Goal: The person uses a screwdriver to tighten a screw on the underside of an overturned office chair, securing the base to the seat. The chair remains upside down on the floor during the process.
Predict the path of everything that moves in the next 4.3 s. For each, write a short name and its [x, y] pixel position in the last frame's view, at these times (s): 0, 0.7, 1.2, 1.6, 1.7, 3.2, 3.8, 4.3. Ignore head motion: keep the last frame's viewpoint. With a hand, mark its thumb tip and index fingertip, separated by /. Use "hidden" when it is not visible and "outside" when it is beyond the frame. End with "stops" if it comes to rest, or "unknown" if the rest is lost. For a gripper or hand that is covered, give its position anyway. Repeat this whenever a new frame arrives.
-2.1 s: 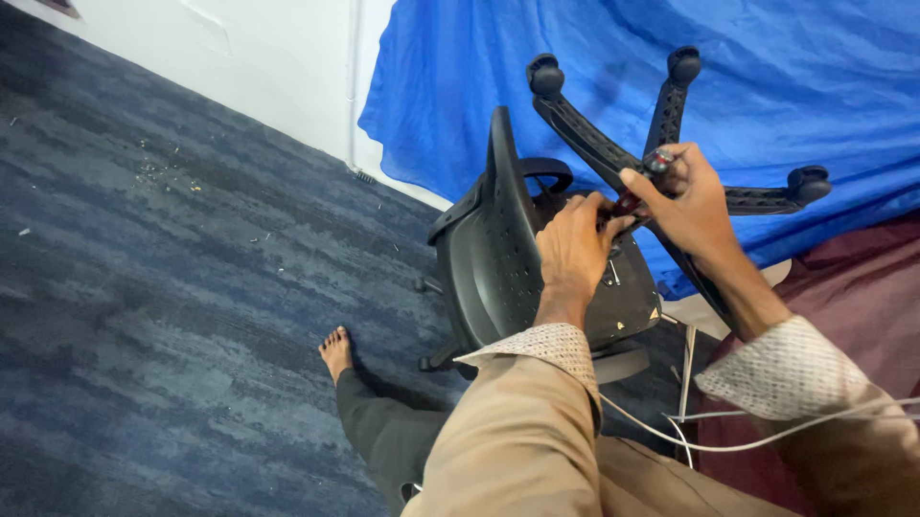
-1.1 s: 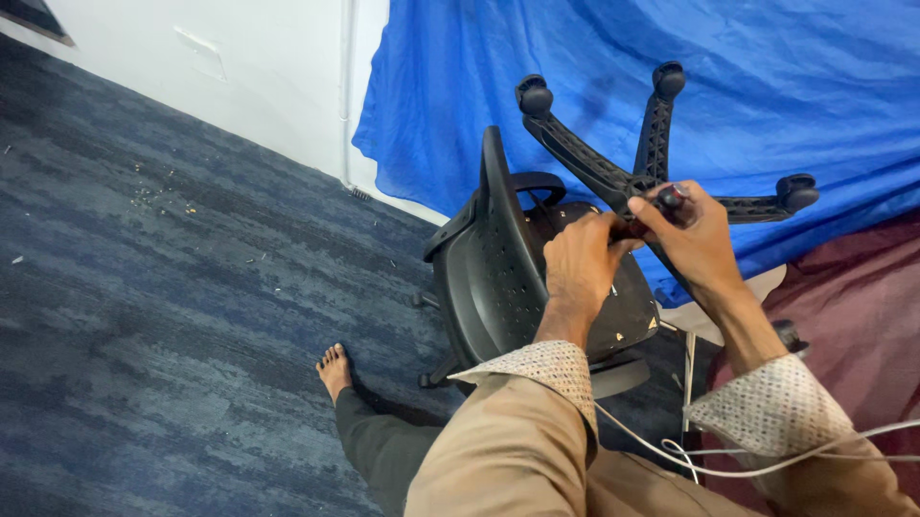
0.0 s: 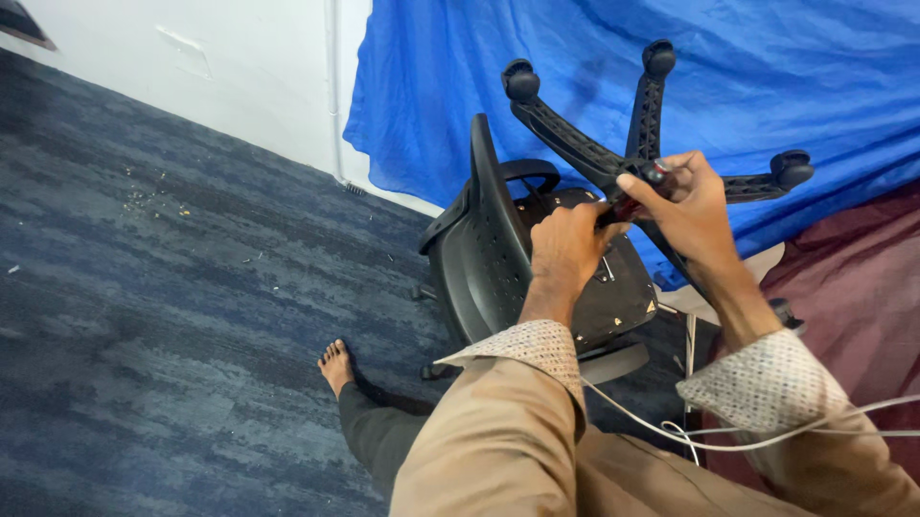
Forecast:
red and black screwdriver: [624, 207] [649, 202] [648, 217] [627, 209] [624, 209] [635, 226] [640, 239] [647, 239]
black five-legged wheeled chair base: [635, 175] [632, 186] [657, 186] [660, 189] [660, 186] [649, 185] stops
left hand: [627, 228]/[609, 209] [579, 272]/[575, 260] [566, 262]/[559, 245] [563, 265]/[558, 241] [565, 262]/[558, 241] [631, 241]/[627, 226] [575, 264]/[558, 231] [571, 242]/[577, 230]
right hand: [630, 179]/[649, 165] [684, 176]/[698, 156] [682, 190]/[691, 170] [661, 182]/[666, 157] [651, 187]/[655, 161] [654, 215]/[655, 185] [672, 217]/[660, 179] [647, 228]/[650, 198]

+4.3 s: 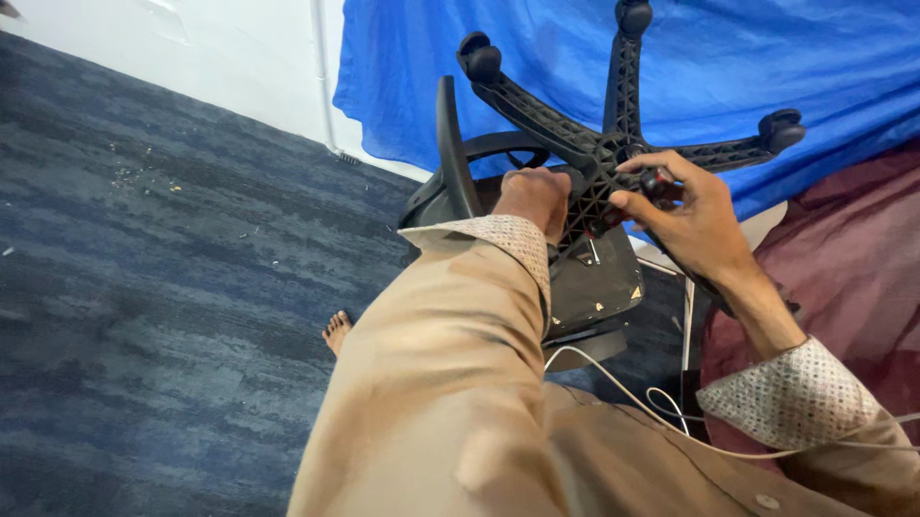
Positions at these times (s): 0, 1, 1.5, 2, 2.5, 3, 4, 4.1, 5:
left hand: [546, 215]/[553, 202] [620, 231]/[605, 205] [618, 235]/[599, 194] [618, 237]/[602, 197] [616, 233]/[605, 192] [617, 228]/[605, 197] [618, 226]/[603, 190] [627, 237]/[597, 188] [613, 236]/[593, 181]
right hand: [618, 200]/[622, 166] [625, 180]/[644, 163] [629, 185]/[630, 155] [630, 198]/[630, 162] [632, 203]/[633, 164] [635, 194]/[633, 159] [635, 197]/[634, 163] [620, 192]/[633, 173] [630, 197]/[633, 158]

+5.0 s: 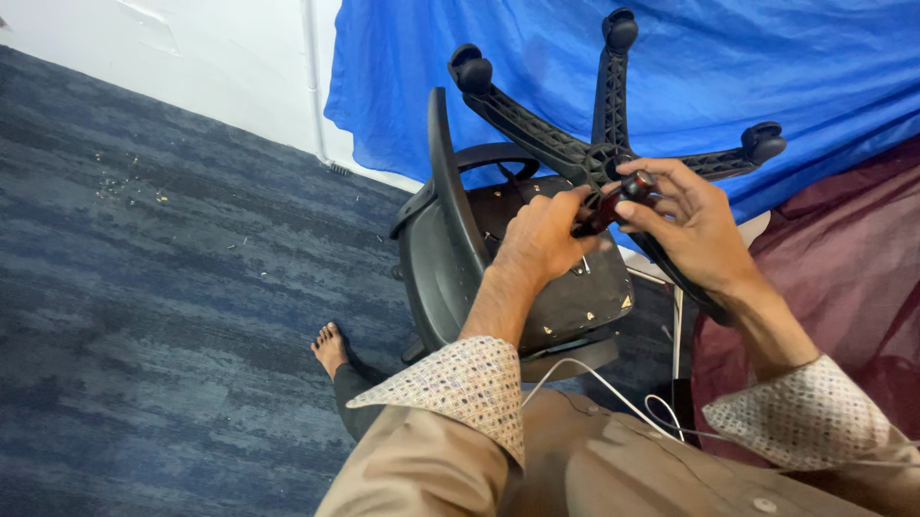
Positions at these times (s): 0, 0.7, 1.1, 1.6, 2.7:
left hand: [608, 247]/[588, 191] [606, 239]/[587, 214] [607, 255]/[588, 209] [607, 249]/[581, 203] [604, 238]/[592, 210]
right hand: [625, 208]/[628, 169] [607, 196]/[627, 168] [609, 214]/[615, 185] [605, 209]/[620, 180] [604, 203]/[610, 185]

